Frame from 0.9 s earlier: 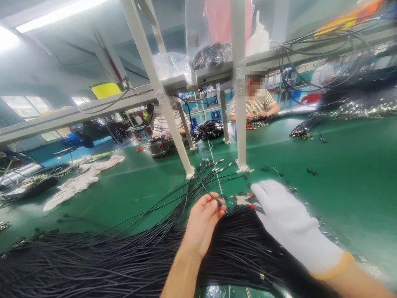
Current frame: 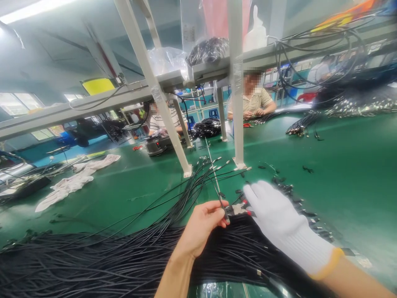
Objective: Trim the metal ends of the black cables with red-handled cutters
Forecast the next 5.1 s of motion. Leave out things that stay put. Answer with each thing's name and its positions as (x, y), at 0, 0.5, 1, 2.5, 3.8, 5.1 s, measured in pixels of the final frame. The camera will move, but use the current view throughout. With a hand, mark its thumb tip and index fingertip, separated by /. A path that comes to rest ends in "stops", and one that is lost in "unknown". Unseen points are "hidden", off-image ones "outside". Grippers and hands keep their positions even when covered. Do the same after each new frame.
black cable with metal end: (218, 192) (220, 197) (204, 192) (202, 189) (197, 188) (203, 190)
left hand: (230, 210)/(232, 205) (229, 214)/(232, 208) (220, 203)/(219, 203) (225, 201)/(223, 201) (221, 198)/(219, 201) (230, 208)/(228, 201)
right hand: (255, 200)/(248, 191) (258, 205)/(255, 209) (251, 206)/(257, 208) (250, 206)/(250, 199) (242, 203)/(252, 203) (250, 207)/(256, 208)

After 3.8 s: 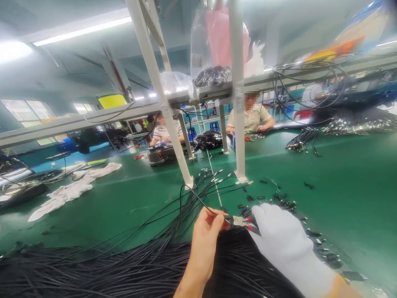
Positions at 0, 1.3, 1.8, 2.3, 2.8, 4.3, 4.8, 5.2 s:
black cable with metal end: (201, 201) (207, 203) (200, 210) (200, 214) (199, 215) (217, 209) (222, 210) (222, 207)
left hand: (225, 212)/(223, 215) (235, 223)/(232, 216) (222, 222)/(226, 215) (222, 221)/(226, 214) (220, 221)/(226, 214) (228, 216)/(228, 223) (231, 218)/(232, 226) (237, 219)/(234, 233)
right hand: (246, 219)/(256, 219) (254, 224)/(260, 225) (252, 225)/(254, 221) (259, 228)/(257, 230) (256, 226)/(256, 231) (251, 227)/(249, 222) (259, 224)/(254, 224) (256, 225)/(259, 228)

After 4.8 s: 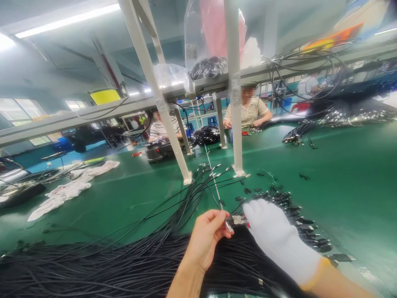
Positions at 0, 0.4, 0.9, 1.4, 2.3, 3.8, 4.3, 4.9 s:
red-handled cutters: (242, 220) (244, 218) (248, 223) (249, 216) (247, 211) hidden (246, 210) (245, 210)
black cable with metal end: (219, 203) (219, 200) (229, 200) (234, 199) (232, 194) (224, 193) (223, 195) (226, 196)
left hand: (228, 210)/(229, 218) (233, 211)/(231, 224) (236, 224)/(229, 233) (236, 218)/(230, 230) (237, 213)/(232, 226) (233, 209)/(235, 212) (230, 210)/(232, 214) (232, 212)/(235, 220)
right hand: (255, 215)/(250, 215) (252, 216)/(255, 219) (249, 226)/(265, 232) (254, 228)/(269, 235) (254, 228)/(266, 235) unknown

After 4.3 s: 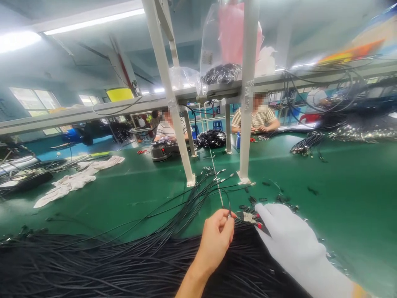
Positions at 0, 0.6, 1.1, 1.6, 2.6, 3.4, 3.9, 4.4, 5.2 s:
red-handled cutters: (252, 219) (250, 218) (250, 219) (250, 220) (251, 219) (250, 225) (251, 228) (249, 225) (246, 229)
black cable with metal end: (229, 201) (232, 202) (230, 202) (228, 204) (228, 202) (228, 205) (241, 206) (231, 204) (227, 205)
left hand: (235, 216)/(237, 221) (238, 219)/(240, 228) (238, 222)/(238, 232) (234, 224)/(239, 232) (241, 217)/(242, 226) (238, 224)/(241, 228) (247, 227)/(250, 234) (237, 220)/(240, 227) (234, 225)/(240, 226)
right hand: (259, 221)/(258, 208) (256, 217)/(258, 207) (263, 215)/(260, 210) (265, 216)/(261, 212) (257, 221)/(260, 210) (264, 223)/(263, 222) (267, 227)/(266, 233) (263, 227)/(262, 223) (263, 231)/(260, 235)

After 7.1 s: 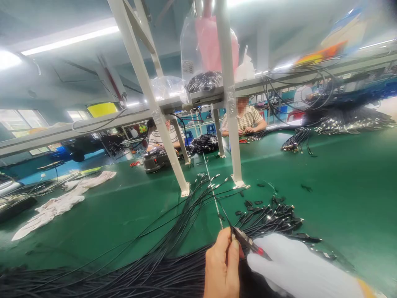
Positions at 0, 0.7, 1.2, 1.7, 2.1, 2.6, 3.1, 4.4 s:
red-handled cutters: (251, 243) (248, 240) (247, 240) (248, 243) (250, 245) (253, 248) (251, 248) (247, 254)
left hand: (237, 239)/(243, 249) (234, 236)/(234, 221) (233, 240)/(231, 222) (233, 242)/(232, 222) (235, 242)/(236, 223) (241, 242)/(247, 228) (236, 241)/(236, 225) (232, 237)/(230, 242)
right hand: (257, 253)/(263, 272) (263, 244)/(262, 247) (268, 243)/(263, 246) (251, 248)/(257, 255) (252, 256)/(264, 275) (246, 266)/(255, 295) (250, 260)/(260, 283) (249, 264)/(260, 283)

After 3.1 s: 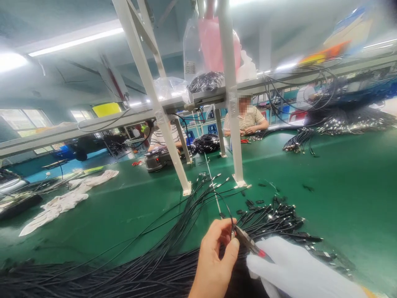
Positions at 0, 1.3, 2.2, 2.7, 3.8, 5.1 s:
red-handled cutters: (252, 245) (248, 251) (248, 253) (247, 258) (246, 260) (240, 239)
black cable with metal end: (230, 213) (224, 218) (224, 218) (222, 219) (215, 221) (188, 247)
left hand: (237, 238)/(237, 223) (233, 234)/(231, 239) (231, 229)/(231, 238) (228, 241)/(230, 236) (224, 247)/(226, 243) (236, 248)/(224, 268)
right hand: (251, 257)/(261, 279) (250, 261)/(261, 279) (245, 265)/(261, 291) (250, 269)/(264, 289) (250, 284)/outside (236, 215)/(230, 234)

